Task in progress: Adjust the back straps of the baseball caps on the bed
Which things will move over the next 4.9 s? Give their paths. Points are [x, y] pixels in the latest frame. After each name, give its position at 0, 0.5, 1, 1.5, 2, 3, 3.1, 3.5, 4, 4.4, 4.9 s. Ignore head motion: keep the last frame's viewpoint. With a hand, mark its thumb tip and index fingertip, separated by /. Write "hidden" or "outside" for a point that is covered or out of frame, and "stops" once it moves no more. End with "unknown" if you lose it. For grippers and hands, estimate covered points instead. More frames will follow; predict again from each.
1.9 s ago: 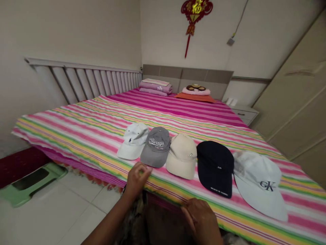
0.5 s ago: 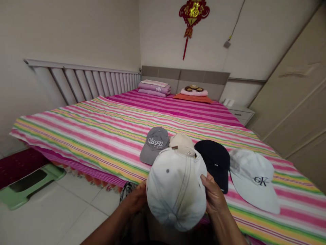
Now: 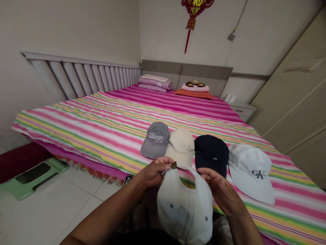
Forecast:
white cap with small dark emblem: [184, 206] [190, 219] [191, 221] [188, 227] [186, 222] [179, 214] [178, 214] [175, 211] [171, 187] [134, 175] [85, 154]
left hand: [172, 168]/[175, 166] [176, 182]/[191, 177] [188, 178]/[191, 176] [188, 185]/[188, 182] [186, 183]/[187, 184] [176, 167]/[176, 170] [173, 166]/[174, 169] [167, 164]/[172, 165] [144, 191]/[153, 182] [109, 186]/[109, 177] [70, 163]/[73, 152]
right hand: [217, 176]/[199, 171] [202, 181]/[203, 189] [203, 177]/[202, 184] [196, 178]/[198, 189] [199, 177]/[200, 188] [182, 186]/[180, 188] [181, 186]/[181, 189] [179, 184]/[181, 188] [181, 146]/[178, 144] [167, 152]/[163, 156] [159, 157]/[158, 158]

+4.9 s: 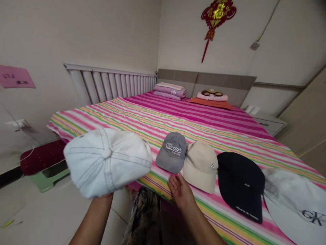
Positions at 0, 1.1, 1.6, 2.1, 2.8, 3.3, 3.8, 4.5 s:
white cap with small dark emblem: [107, 161] [161, 146] stops
gray cap with white script: [172, 152] [200, 186] [203, 210] outside outside outside outside outside
left hand: [92, 167]/[96, 156] [147, 153]/[142, 147] [181, 189]/[190, 171] [197, 214]/[205, 205] outside/[230, 240] outside/[231, 244] [230, 242]/[222, 230] [220, 227]/[216, 224]
right hand: [177, 171]/[177, 173] [216, 210]/[207, 192] outside/[205, 243] [253, 220]/[229, 217] outside/[226, 215] outside/[239, 243] outside/[228, 233] [229, 229]/[225, 231]

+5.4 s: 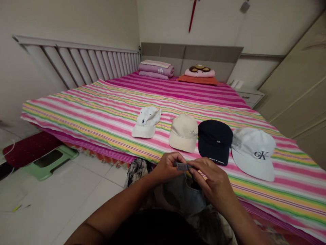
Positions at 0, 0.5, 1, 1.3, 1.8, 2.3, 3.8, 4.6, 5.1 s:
gray cap with white script: [183, 194] [184, 194] [181, 194] [181, 184] [163, 173] [145, 123] stops
beige cap: [184, 132] [184, 132] [184, 132] [184, 132] [184, 132] [184, 132] [185, 188] [185, 196] [182, 193]
left hand: [187, 170]/[184, 167] [187, 168]/[183, 166] [182, 166]/[179, 163] [168, 152]/[165, 152] [142, 142]/[146, 132] [140, 96]/[131, 93] [179, 159]/[183, 158] [185, 170]/[182, 168] [179, 159]/[176, 163]
right hand: [193, 169]/[187, 164] [199, 161]/[196, 157] [195, 166]/[198, 177] [211, 160]/[209, 163] [186, 157]/[183, 150] [167, 110]/[168, 112] [203, 166]/[192, 159] [193, 170]/[193, 173] [206, 157]/[209, 165]

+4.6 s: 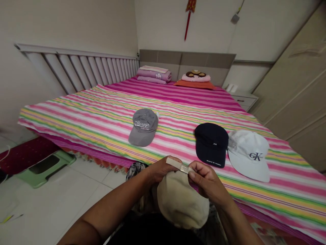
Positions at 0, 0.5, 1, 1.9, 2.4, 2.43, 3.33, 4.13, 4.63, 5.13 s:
beige cap: [182, 197] [180, 195] [166, 184] [146, 139] [142, 122] [142, 123] [144, 126] stops
dark navy cap: [211, 144] [211, 144] [211, 144] [211, 144] [211, 144] [211, 144] [211, 144] [183, 155] [179, 194] [181, 197]
left hand: [182, 171]/[180, 170] [177, 161]/[174, 165] [161, 146]/[159, 150] [130, 133]/[134, 125] [133, 112]/[133, 114] [135, 113]/[134, 114] [129, 150]/[126, 147] unknown
right hand: [189, 171]/[190, 175] [202, 159]/[205, 166] [189, 178]/[181, 170] [166, 117]/[166, 117] [155, 128]/[153, 131] [154, 130]/[152, 133] [214, 160]/[214, 168] [196, 183]/[197, 176] [203, 175]/[191, 170] [196, 170]/[195, 175]

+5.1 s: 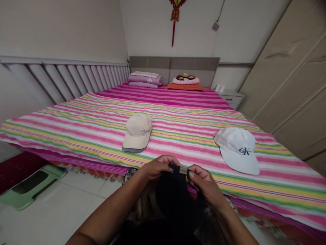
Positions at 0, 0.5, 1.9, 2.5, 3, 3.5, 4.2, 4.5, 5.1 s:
dark navy cap: [177, 199] [179, 203] [157, 185] [136, 125] [137, 131] stops
white cap with CK logo: [237, 148] [237, 148] [237, 148] [237, 148] [237, 148] [237, 148] [237, 148] [236, 144] [201, 178]
left hand: [174, 171]/[179, 166] [179, 175]/[180, 173] [137, 182]/[145, 167] [122, 112]/[124, 105] [129, 123]/[130, 124] [127, 125]/[129, 124] [130, 180]/[131, 175] [158, 176]/[159, 173] [179, 157]/[180, 153]
right hand: [189, 171]/[188, 176] [186, 172]/[187, 178] [180, 159]/[179, 154] [155, 106]/[152, 108] [146, 137]/[145, 139] [143, 140]/[143, 143] unknown

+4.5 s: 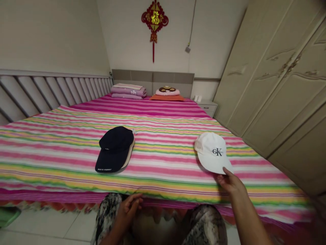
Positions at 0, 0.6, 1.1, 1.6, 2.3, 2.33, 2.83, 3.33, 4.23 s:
white cap with CK logo: [213, 152] [183, 195] [178, 243] outside [158, 235] [156, 235] [154, 216] [123, 201] [113, 149]
left hand: [140, 199]/[142, 195] [157, 177]/[160, 171] [169, 205]/[171, 200] [169, 207]/[166, 207] [145, 184]/[148, 185] [144, 183]/[147, 184] [127, 213]/[135, 207] [99, 200]/[99, 181] [100, 148]/[100, 144]
right hand: [220, 167]/[223, 165] [189, 216]/[185, 207] [180, 196]/[179, 206] [173, 202]/[176, 216] [171, 207]/[162, 202] [171, 207]/[163, 201] [167, 178]/[167, 174] [146, 173]/[140, 168] [124, 143]/[122, 148]

